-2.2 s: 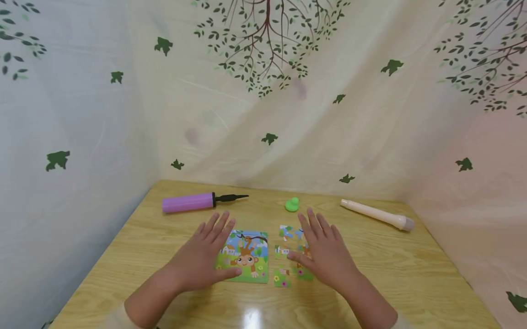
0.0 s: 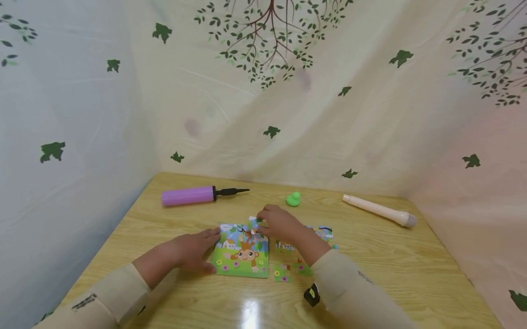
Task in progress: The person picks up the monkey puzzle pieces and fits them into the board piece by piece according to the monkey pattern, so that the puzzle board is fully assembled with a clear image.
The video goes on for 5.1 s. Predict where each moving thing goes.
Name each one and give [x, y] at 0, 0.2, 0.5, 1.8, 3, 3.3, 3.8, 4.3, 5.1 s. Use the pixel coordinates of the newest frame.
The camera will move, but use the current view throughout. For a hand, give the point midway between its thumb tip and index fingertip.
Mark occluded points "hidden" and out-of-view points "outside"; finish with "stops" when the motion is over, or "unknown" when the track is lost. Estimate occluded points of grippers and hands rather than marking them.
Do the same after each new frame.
puzzle piece with sky, cloud and leaves: [256, 224] [242, 228] [228, 231] stops
puzzle piece with branch and monkey tail: [308, 230] [308, 230] [308, 230] [308, 230] [308, 230] [307, 231] [306, 229] [293, 222] [245, 230]
right hand: [257, 226] [244, 229] [234, 234] [232, 235] [300, 222] [311, 232] [312, 233] [299, 226] [253, 238]

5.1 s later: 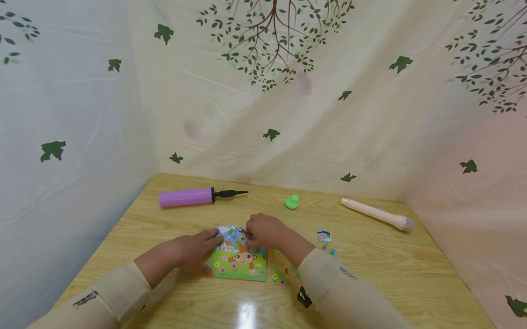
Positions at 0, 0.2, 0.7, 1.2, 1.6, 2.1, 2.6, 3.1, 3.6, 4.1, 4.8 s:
puzzle piece with sky and branch end: [324, 236] [324, 236] [324, 236] [324, 236] [324, 236] [324, 236] [324, 236] [324, 234] [322, 233] [289, 227] [256, 235]
right hand: [251, 240] [249, 240] [239, 244] [240, 244] [241, 244] [247, 236] [295, 219] [320, 237] [321, 236] [287, 230] [255, 240]

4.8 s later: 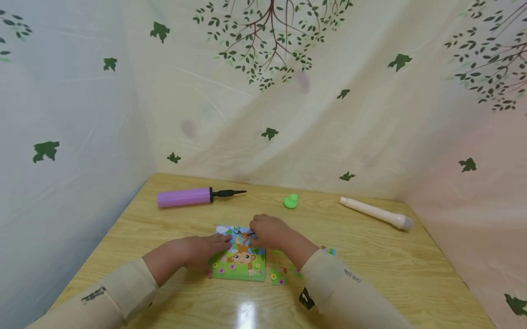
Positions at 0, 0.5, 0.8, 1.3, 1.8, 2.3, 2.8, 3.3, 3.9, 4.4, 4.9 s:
puzzle piece with white house and fence: hidden hidden hidden hidden [279, 248] [280, 247] [270, 237] [233, 245] [225, 247] stops
right hand: [254, 240] [251, 241] [251, 241] [254, 236] [283, 249] [287, 251] [275, 239] [242, 249] [231, 252] stops

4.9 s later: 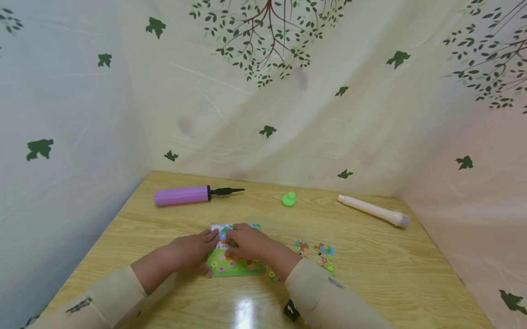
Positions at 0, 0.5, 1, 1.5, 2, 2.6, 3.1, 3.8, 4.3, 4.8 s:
puzzle piece with monkey face: [301, 248] [301, 248] [301, 247] [299, 246] [288, 243] [252, 245] [241, 248] [238, 248] stops
right hand: [229, 250] [259, 230] [297, 246] [296, 247] [287, 242] [254, 241] [237, 246] [237, 248] stops

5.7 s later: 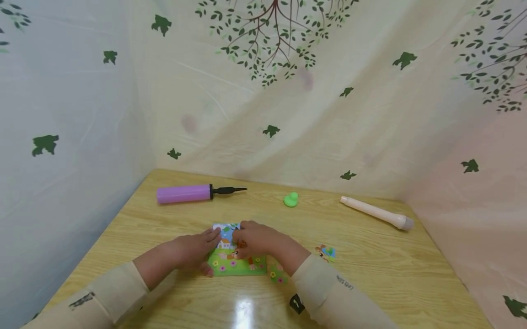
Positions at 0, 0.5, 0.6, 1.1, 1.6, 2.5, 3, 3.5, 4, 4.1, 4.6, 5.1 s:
puzzle piece with monkey ear and green leaf: [327, 252] [327, 252] [327, 252] [327, 252] [327, 252] [327, 252] [323, 246] [311, 242] [287, 240] [281, 238] [251, 243] [251, 245]
right hand: [236, 251] [239, 248] [240, 249] [240, 250] [239, 250] [305, 234] [322, 249] [311, 245] [287, 241] [280, 240] [249, 246] [245, 250]

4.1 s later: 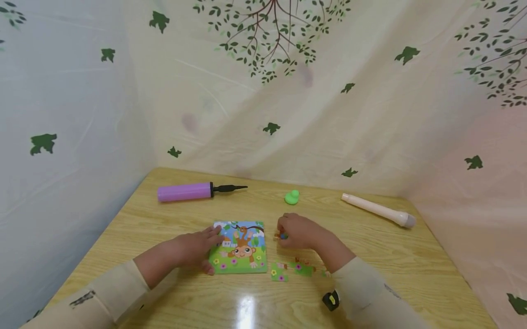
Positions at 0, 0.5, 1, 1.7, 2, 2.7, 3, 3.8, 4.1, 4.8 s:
puzzle piece with monkey ear and green leaf: [282, 237] [252, 241] [251, 243] [252, 244] [253, 244] [257, 244] [257, 244] hidden hidden hidden
green puzzle piece with yellow and pink flowers: [280, 272] [280, 272] [280, 272] [280, 272] [280, 272] [277, 272] [276, 270] [249, 259] [228, 262] [220, 263]
right hand: [281, 238] [250, 245] [246, 249] [245, 248] [247, 248] [277, 266] [281, 274] [250, 257] [234, 261] [228, 266]

